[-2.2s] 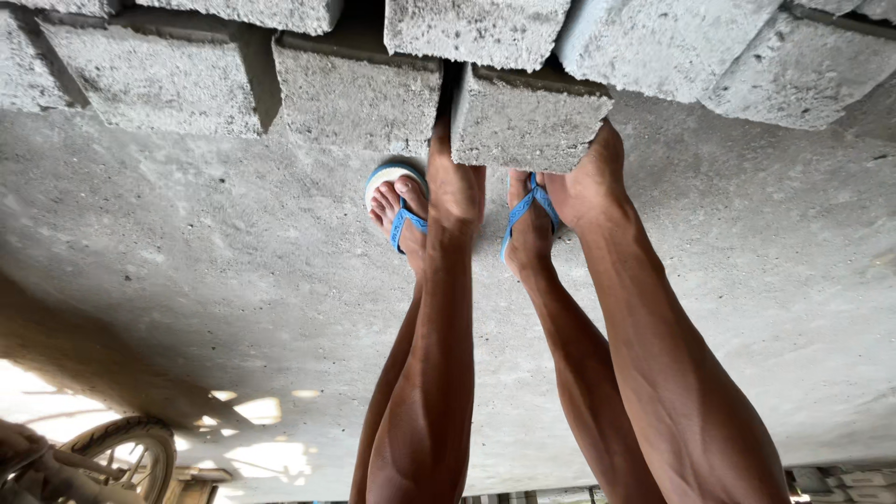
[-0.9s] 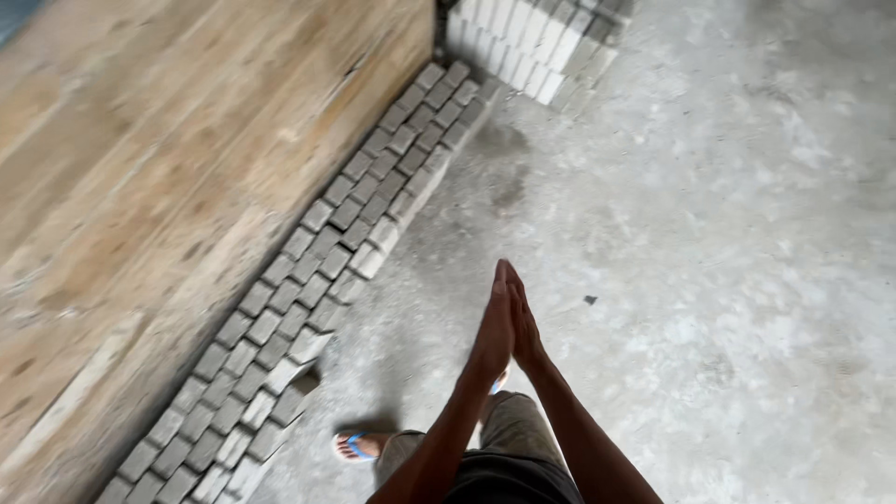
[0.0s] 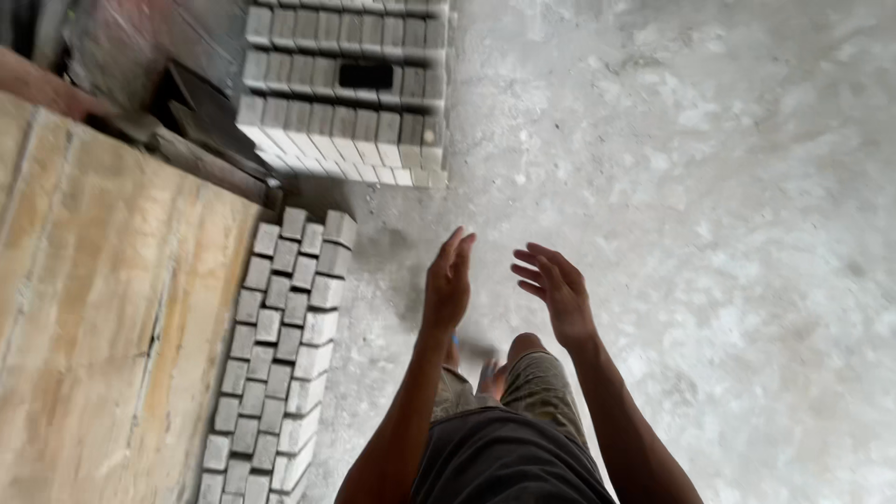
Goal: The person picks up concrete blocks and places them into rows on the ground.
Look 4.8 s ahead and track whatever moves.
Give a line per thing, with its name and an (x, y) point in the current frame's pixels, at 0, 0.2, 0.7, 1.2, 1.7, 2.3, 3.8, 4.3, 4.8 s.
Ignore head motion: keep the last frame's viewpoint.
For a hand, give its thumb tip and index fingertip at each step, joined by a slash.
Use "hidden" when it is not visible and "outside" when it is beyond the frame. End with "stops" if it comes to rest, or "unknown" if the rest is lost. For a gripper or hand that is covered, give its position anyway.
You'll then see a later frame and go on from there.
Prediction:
gray concrete block: hidden outside outside outside outside outside (461, 252) outside outside
left hand: (464, 248)/(460, 231) (468, 146)/(466, 141) outside outside outside outside (487, 285)/(477, 307) outside outside
right hand: (540, 257)/(527, 245) (552, 160)/(539, 155) outside outside outside outside (452, 224)/(422, 244) outside outside

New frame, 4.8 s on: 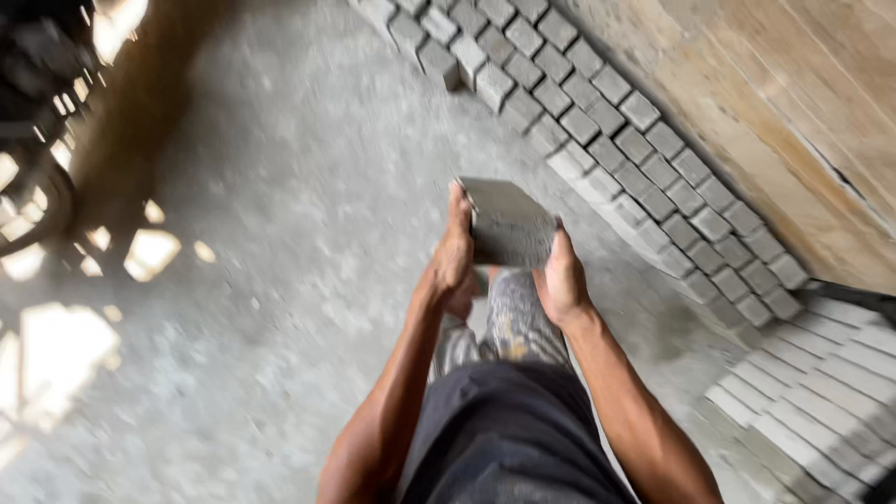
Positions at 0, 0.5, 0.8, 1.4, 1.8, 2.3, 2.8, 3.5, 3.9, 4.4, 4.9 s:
gray concrete block: (508, 224) (475, 81) (477, 102) (477, 111) (476, 109) (475, 116) (482, 104) stops
left hand: (464, 200)/(455, 180) (455, 69)/(457, 68) (462, 84)/(463, 89) (456, 100)/(460, 99) (454, 94)/(460, 99) (449, 130)/(452, 114) (449, 94)/(454, 91) (595, 344)/(619, 339) outside outside outside
right hand: (547, 213)/(518, 198) (499, 93)/(487, 81) (493, 110)/(484, 106) (495, 116)/(495, 127) (486, 122)/(484, 119) (485, 118)/(485, 114) (488, 96)/(484, 96) (593, 435)/(607, 413) outside outside outside

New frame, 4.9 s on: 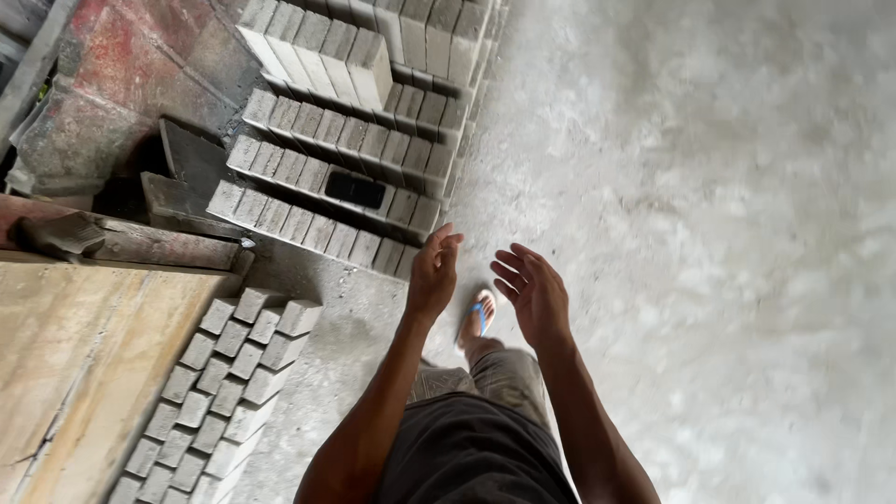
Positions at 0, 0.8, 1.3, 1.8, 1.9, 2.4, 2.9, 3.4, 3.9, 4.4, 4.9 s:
gray concrete block: (368, 67) (368, 67) (368, 67) (376, 75) (372, 72) (402, 100) (442, 324) outside outside outside outside
left hand: (454, 249)/(454, 230) (370, 74)/(374, 77) (336, 92)/(344, 103) (346, 95)/(354, 104) (345, 92)/(352, 103) (390, 118)/(389, 130) (443, 358)/(438, 359) outside outside outside outside
right hand: (528, 262)/(513, 250) (437, 32)/(431, 45) (407, 77)/(423, 92) (361, 37)/(371, 49) (356, 35)/(369, 49) (399, 64)/(427, 89) (424, 290)/(440, 293) outside outside outside outside

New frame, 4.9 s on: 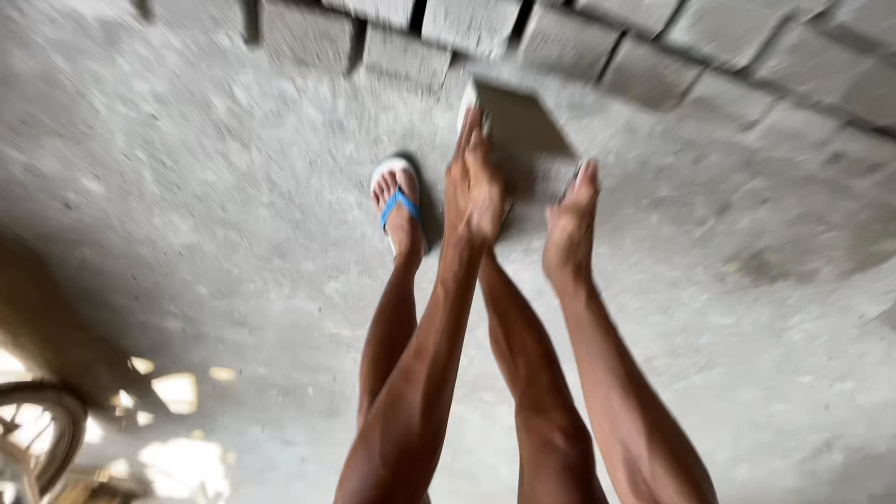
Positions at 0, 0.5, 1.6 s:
gray concrete block: (521, 143) (498, 101) (491, 81)
left hand: (474, 136)/(476, 99) (440, 98)/(449, 73) (436, 152)/(438, 128)
right hand: (586, 178)/(596, 162) (556, 110)/(566, 113) (556, 131)/(547, 120)

